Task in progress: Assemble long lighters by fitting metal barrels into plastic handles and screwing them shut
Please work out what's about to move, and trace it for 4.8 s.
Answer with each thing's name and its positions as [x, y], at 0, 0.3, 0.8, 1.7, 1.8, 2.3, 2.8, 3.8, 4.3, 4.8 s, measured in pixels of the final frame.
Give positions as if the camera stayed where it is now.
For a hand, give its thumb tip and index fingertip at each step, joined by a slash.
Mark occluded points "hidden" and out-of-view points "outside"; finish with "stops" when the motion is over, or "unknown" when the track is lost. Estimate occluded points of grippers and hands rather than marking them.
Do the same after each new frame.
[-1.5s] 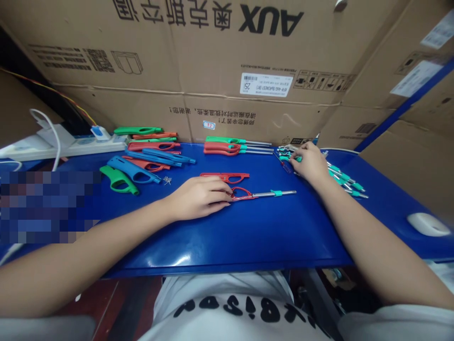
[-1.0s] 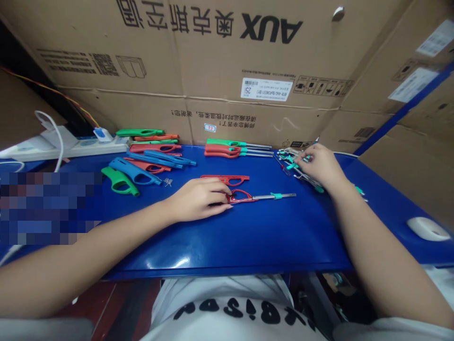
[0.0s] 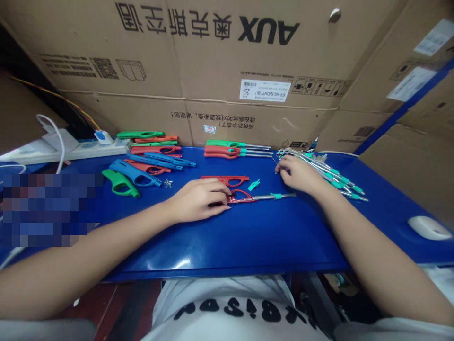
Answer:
teal plastic trigger: [254, 185] [254, 185] [263, 177] [261, 179] [262, 180] [250, 185] [239, 194] [234, 200] stops
red handle half with metal barrel: [237, 199] [237, 199] [237, 199] [237, 199] [237, 199] [237, 199] [231, 198] [228, 203] stops
left hand: [227, 207]/[226, 207] [227, 205]/[229, 204] [227, 202]/[233, 201] [231, 201]/[233, 201] [231, 200]/[231, 201] [229, 202]/[232, 202] [230, 203]/[230, 194] [231, 210]/[231, 200] stops
right hand: [282, 170]/[275, 174] [264, 182]/[253, 177] [258, 182]/[263, 177] [258, 183]/[270, 184] [259, 185]/[271, 185] [257, 187]/[257, 189] [248, 194]/[246, 196] [242, 203]/[244, 206] [249, 203]/[245, 207] [249, 203]/[245, 207]

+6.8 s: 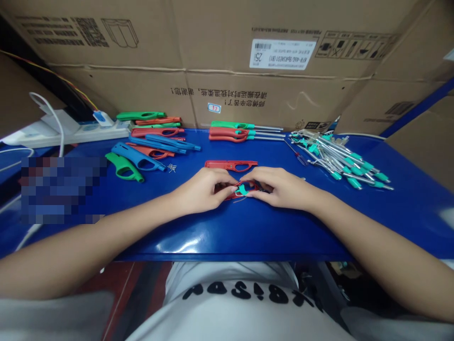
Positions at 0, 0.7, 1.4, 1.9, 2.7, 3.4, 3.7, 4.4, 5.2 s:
red handle half with metal barrel: [238, 192] [242, 191] [247, 192] stops
small silver lighter mechanism: hidden hidden hidden hidden hidden [315, 143] [247, 168] [233, 172] [232, 182]
left hand: [235, 189]/[241, 189] [236, 192]/[247, 184] [234, 198]/[250, 193] [232, 197]/[253, 193] [234, 197]/[251, 192] [235, 196]/[248, 187] [248, 187]/[251, 165] [242, 172]/[237, 177] [245, 188]/[245, 182]
right hand: [248, 196]/[240, 186] [263, 192]/[257, 189] [266, 179]/[261, 181] [327, 150]/[323, 148] [322, 157]/[324, 156] [306, 147]/[314, 147] [252, 178]/[256, 174] [246, 190]/[248, 191] [249, 182]/[248, 183]

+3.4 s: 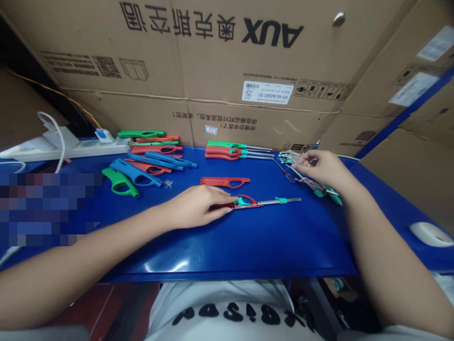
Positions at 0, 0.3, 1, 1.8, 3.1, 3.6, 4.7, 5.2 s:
small silver lighter mechanism: [300, 163] [240, 185] [227, 189] [226, 198] [227, 201] [226, 201] [229, 199] [229, 198]
left hand: [229, 212]/[241, 203] [241, 203]/[244, 182] [236, 189]/[231, 193] [238, 204]/[238, 198] stops
right hand: [293, 167]/[300, 166] [244, 195]/[248, 191] [239, 206]/[241, 207] [242, 199]/[241, 199] [240, 200]/[239, 202] [240, 200]/[239, 204] [239, 198]/[244, 200] [238, 195]/[245, 198]

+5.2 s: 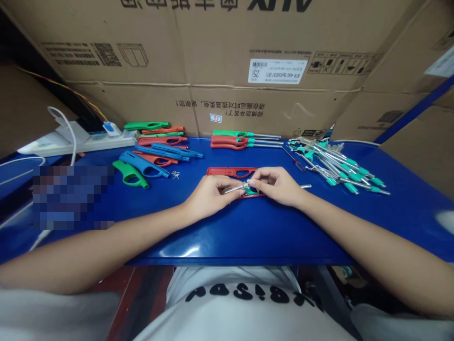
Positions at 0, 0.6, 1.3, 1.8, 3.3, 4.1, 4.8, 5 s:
teal plastic trigger: [250, 192] [250, 192] [250, 192] [252, 188] hidden [248, 184] stops
left hand: [245, 193]/[247, 188] [244, 189]/[245, 186] [238, 194]/[238, 191] [238, 192]/[242, 190] [238, 192]/[237, 195] [238, 192]/[248, 188] stops
right hand: [246, 184]/[252, 188] [247, 184]/[252, 186] [254, 172]/[252, 163] [251, 181]/[247, 167] [247, 185]/[244, 170] [257, 189]/[255, 189] [258, 188]/[255, 187] [261, 191]/[257, 189]

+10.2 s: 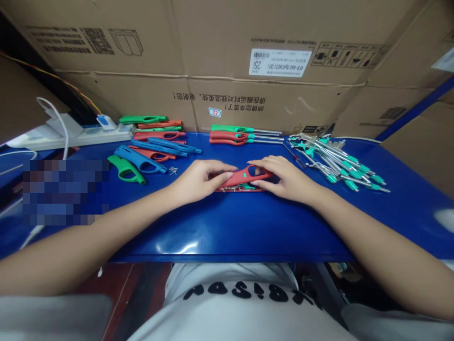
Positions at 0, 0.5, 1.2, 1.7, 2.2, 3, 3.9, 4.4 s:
teal plastic trigger: hidden hidden [246, 183] [246, 183] [249, 179] [255, 172] hidden hidden
red handle half with metal barrel: [240, 189] [239, 188] [238, 188] [238, 188] [241, 181] [243, 178] [245, 175] [237, 172]
left hand: [234, 175]/[238, 171] [233, 191]/[236, 180] [230, 193]/[236, 180] [230, 193]/[233, 183] [232, 185]/[237, 180] [239, 172]/[239, 179] [234, 179]/[239, 169] [230, 177]/[231, 173]
right hand: [255, 184]/[246, 166] [249, 190]/[245, 179] [250, 192]/[244, 181] [248, 192]/[243, 181] [255, 184]/[257, 182] [263, 173]/[255, 166] [263, 177]/[268, 176] [264, 177]/[261, 165]

